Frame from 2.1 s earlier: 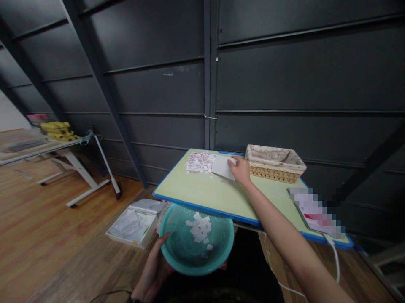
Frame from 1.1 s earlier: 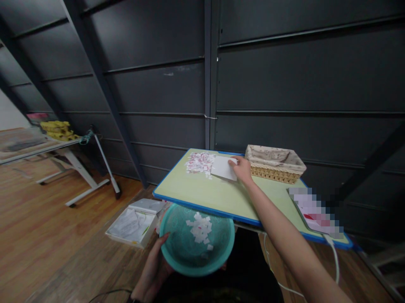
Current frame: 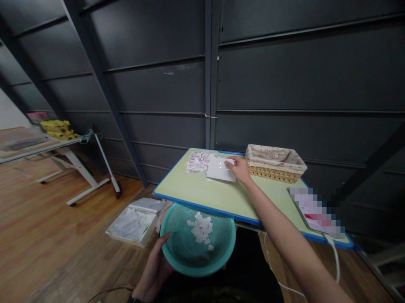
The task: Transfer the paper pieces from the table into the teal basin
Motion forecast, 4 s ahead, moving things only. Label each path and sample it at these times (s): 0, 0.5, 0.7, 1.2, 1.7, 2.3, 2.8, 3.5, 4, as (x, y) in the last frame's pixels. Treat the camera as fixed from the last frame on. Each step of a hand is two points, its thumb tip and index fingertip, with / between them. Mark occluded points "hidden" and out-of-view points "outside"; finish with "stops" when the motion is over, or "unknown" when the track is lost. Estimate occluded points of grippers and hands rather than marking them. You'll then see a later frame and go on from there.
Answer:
white plastic scraper: (220, 169) (220, 171) (220, 172) (223, 169) (224, 169) (226, 172) stops
right hand: (227, 163)/(225, 160) (226, 163)/(224, 162) (226, 164)/(224, 163) (229, 162)/(227, 160) (229, 162)/(228, 160) (233, 163)/(230, 163) (232, 164)/(229, 164) (234, 166)/(233, 168) (232, 165)/(231, 167)

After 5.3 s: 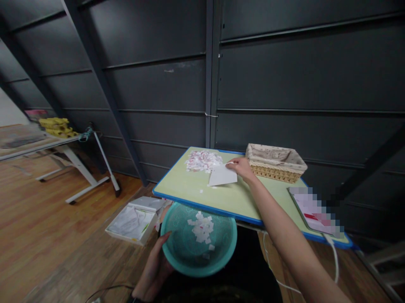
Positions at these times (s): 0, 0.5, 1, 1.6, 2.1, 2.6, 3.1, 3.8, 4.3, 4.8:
white plastic scraper: (222, 175) (218, 177) (219, 176) (220, 173) (217, 177) (218, 173) (216, 177) (216, 178) (216, 179) (215, 182)
right hand: (227, 166)/(227, 168) (223, 168)/(222, 169) (224, 167)/(223, 168) (226, 164)/(224, 164) (221, 168)/(220, 168) (223, 166)/(220, 165) (221, 168)/(218, 167) stops

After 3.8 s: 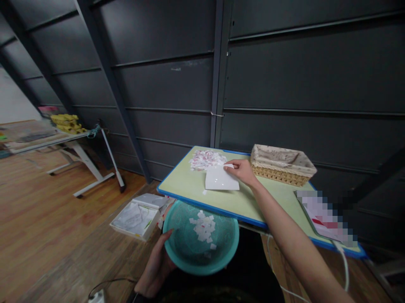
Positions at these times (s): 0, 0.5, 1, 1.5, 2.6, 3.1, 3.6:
white plastic scraper: (221, 178) (220, 179) (219, 182) (234, 174) (219, 178) (215, 185) (212, 187)
right hand: (225, 168)/(222, 168) (225, 169)/(223, 169) (224, 169)/(222, 169) (238, 164)/(237, 166) (223, 171)/(222, 171) (221, 177)/(224, 175) (219, 183)/(225, 179)

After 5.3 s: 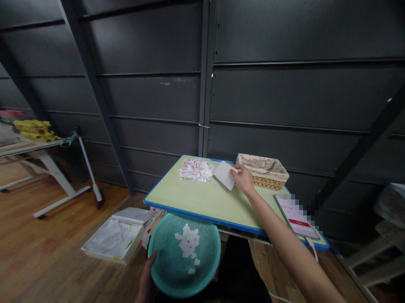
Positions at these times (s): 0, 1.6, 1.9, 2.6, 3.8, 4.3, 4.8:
white plastic scraper: (225, 175) (208, 174) (209, 175) (206, 189) (204, 172) (206, 171) (204, 174)
right hand: (232, 171)/(232, 170) (215, 171)/(212, 169) (217, 171)/(213, 169) (210, 181)/(209, 181) (210, 173)/(208, 169) (213, 171)/(210, 167) (211, 174)/(208, 170)

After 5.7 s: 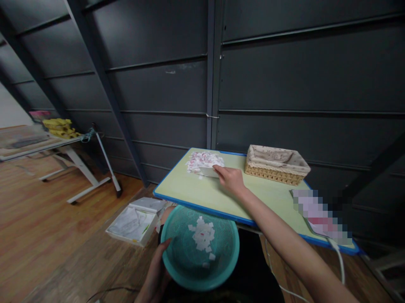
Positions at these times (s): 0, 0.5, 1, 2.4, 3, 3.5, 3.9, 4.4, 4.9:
white plastic scraper: (209, 172) (211, 170) (208, 175) (217, 180) (214, 183) (210, 190) (220, 169) (216, 171) (212, 171)
teal plastic basin: (200, 247) (199, 245) (198, 244) (194, 241) stops
right hand: (217, 172)/(213, 169) (219, 169)/(215, 166) (216, 171)/(213, 168) (223, 169)/(220, 170) (219, 172)/(216, 173) (214, 176)/(212, 177) (229, 161)/(228, 161) (224, 164)/(222, 163) (221, 164)/(219, 162)

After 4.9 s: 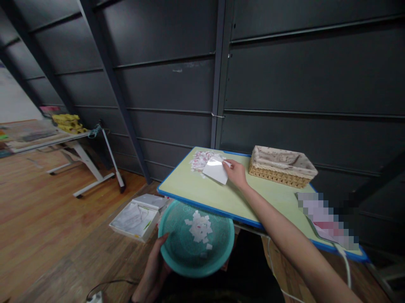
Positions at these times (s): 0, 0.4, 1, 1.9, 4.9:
white plastic scraper: (215, 170) (218, 173) (220, 174) (215, 179) (230, 164)
right hand: (224, 163)/(222, 162) (226, 165)/(224, 164) (228, 165)/(226, 165) (222, 171)/(220, 171) (239, 158)/(237, 156)

